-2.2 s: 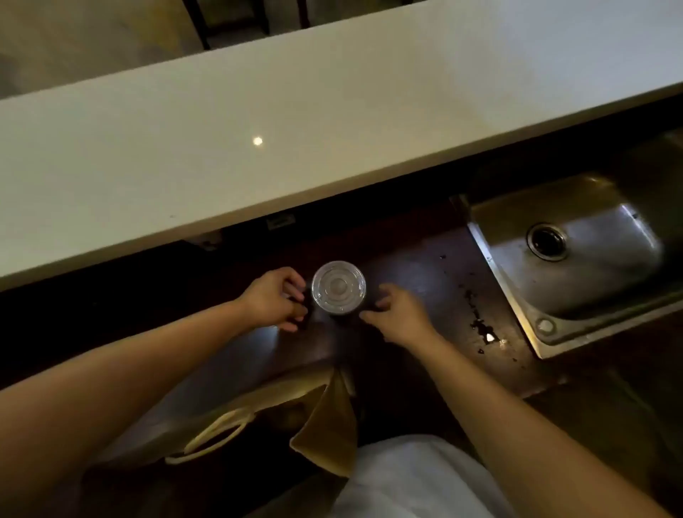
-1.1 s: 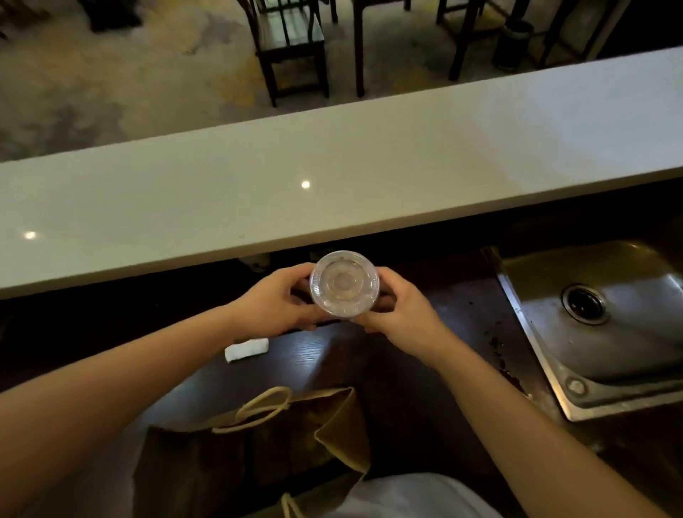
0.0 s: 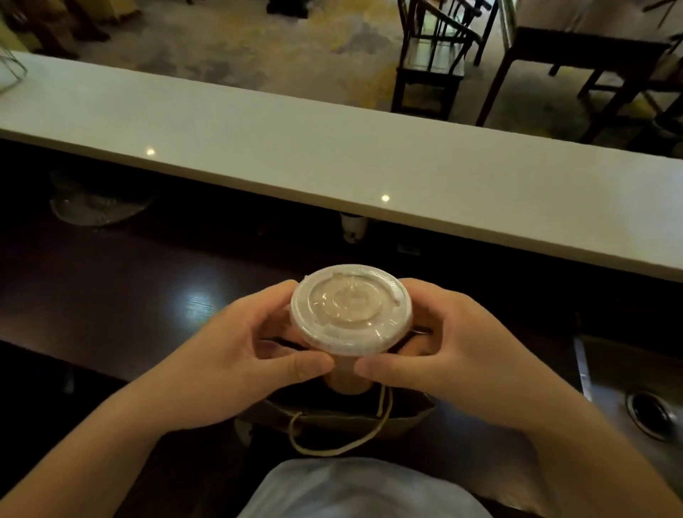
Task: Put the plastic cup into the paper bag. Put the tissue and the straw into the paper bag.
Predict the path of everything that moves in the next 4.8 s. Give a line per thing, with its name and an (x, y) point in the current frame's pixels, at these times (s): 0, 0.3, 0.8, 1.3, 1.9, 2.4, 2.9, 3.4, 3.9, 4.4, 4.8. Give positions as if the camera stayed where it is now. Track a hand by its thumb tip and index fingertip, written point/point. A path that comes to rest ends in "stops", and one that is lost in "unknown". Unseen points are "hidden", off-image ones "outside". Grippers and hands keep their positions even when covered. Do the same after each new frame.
clear plastic cup with lid: (351, 320) (363, 344) (368, 349) (368, 355) hidden hidden hidden hidden (365, 389) stops
brown paper bag with handles: (339, 411) (339, 411) (341, 355) (343, 354) (358, 345) (363, 353) (372, 356) (371, 360) (345, 371) (342, 378) (342, 378)
left hand: (331, 361)/(341, 307) (356, 387)/(358, 327) (357, 394)/(361, 323) (343, 399)/(323, 329) (350, 407)/(323, 324) (354, 416)/(325, 314) (359, 421)/(337, 316) (355, 424)/(328, 316) (348, 417)/(334, 312) (333, 297)/(343, 279) (324, 260)/(332, 258)
right hand: (361, 370)/(355, 284) (349, 409)/(352, 271) (366, 401)/(350, 295) (386, 391)/(356, 319) (360, 389)/(342, 355) (360, 404)/(345, 368) (364, 390)/(340, 351) (356, 400)/(335, 356) (352, 369)/(343, 357) (421, 264)/(411, 270) (411, 257)/(404, 259)

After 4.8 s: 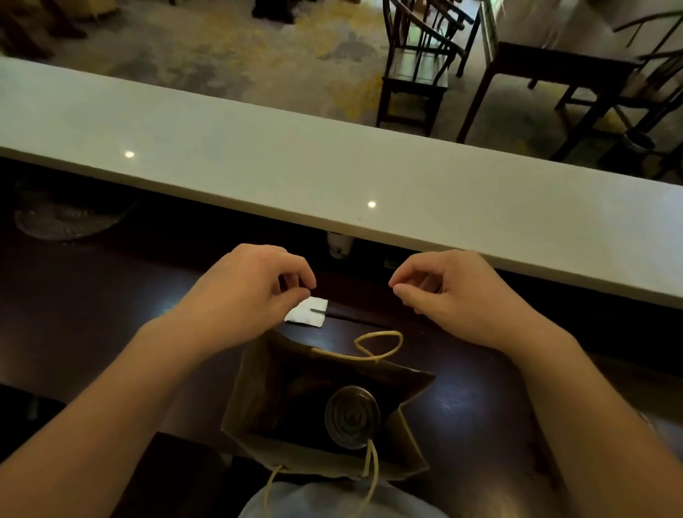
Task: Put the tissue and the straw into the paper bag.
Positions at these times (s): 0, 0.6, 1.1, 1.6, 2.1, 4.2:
folded white tissue: (307, 312) (307, 312) (308, 310) (300, 300) (287, 277) hidden
black straw in clear wrapper: (352, 319) (352, 319) (344, 314) (354, 308) (403, 219) hidden
left hand: (307, 291)/(315, 288) (300, 294)/(304, 288) (298, 300)/(300, 281) (290, 306)/(290, 302) (271, 273)/(283, 261) (289, 403)/(294, 393)
right hand: (397, 288)/(390, 290) (355, 295)/(355, 293) (352, 322)/(352, 311) (370, 327)/(371, 325) (382, 253)/(381, 238) (352, 434)/(345, 422)

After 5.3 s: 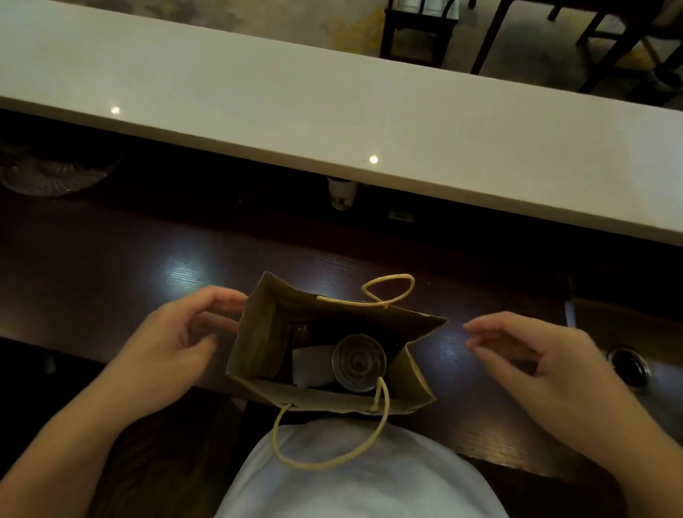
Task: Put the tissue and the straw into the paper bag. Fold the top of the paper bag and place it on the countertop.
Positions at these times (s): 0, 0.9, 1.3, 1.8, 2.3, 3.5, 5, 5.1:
brown paper bag with handles: (333, 350) (351, 348) (342, 348) (339, 360) (342, 355) (336, 365) (337, 335) (338, 334)
left hand: (209, 342)/(254, 306) (279, 380)/(296, 315) (273, 382)/(287, 341) (276, 368)/(287, 339) (277, 324)/(272, 301) (333, 332)/(341, 331) (291, 327)/(296, 316) (296, 332)/(298, 314)
right hand: (475, 361)/(459, 333) (400, 404)/(396, 376) (398, 401)/(393, 370) (396, 379)/(389, 352) (414, 341)/(423, 325) (350, 329)/(337, 330) (378, 337)/(377, 322) (376, 342)/(377, 326)

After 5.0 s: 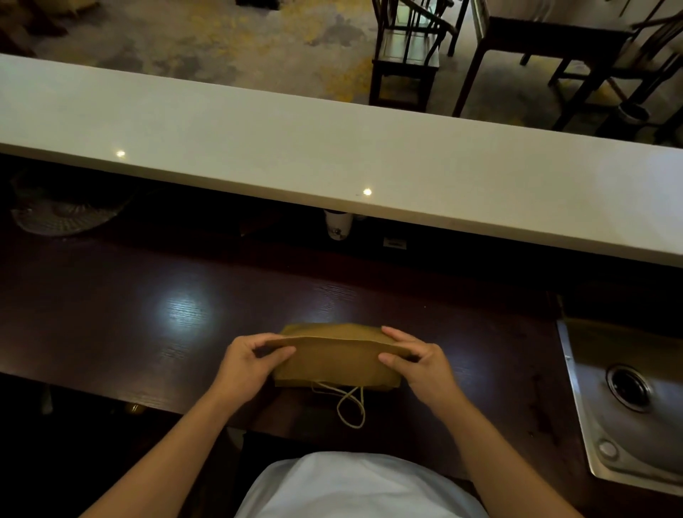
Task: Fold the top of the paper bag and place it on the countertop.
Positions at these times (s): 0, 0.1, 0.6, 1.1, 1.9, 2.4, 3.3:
brown paper bag with handles: (337, 358) (338, 358) (341, 354) (343, 342) (427, 158) (460, 117) (440, 154)
left hand: (292, 352)/(298, 340) (298, 357)/(299, 338) (312, 351)/(304, 318) (317, 320)/(305, 304) (383, 79)/(363, 92) (438, 39)/(407, 60) (417, 121)/(399, 109)
right hand: (377, 359)/(376, 344) (376, 364)/(376, 348) (374, 366)/(381, 328) (369, 355)/(374, 321) (485, 152)/(500, 119) (507, 98)/(530, 81) (486, 138)/(505, 122)

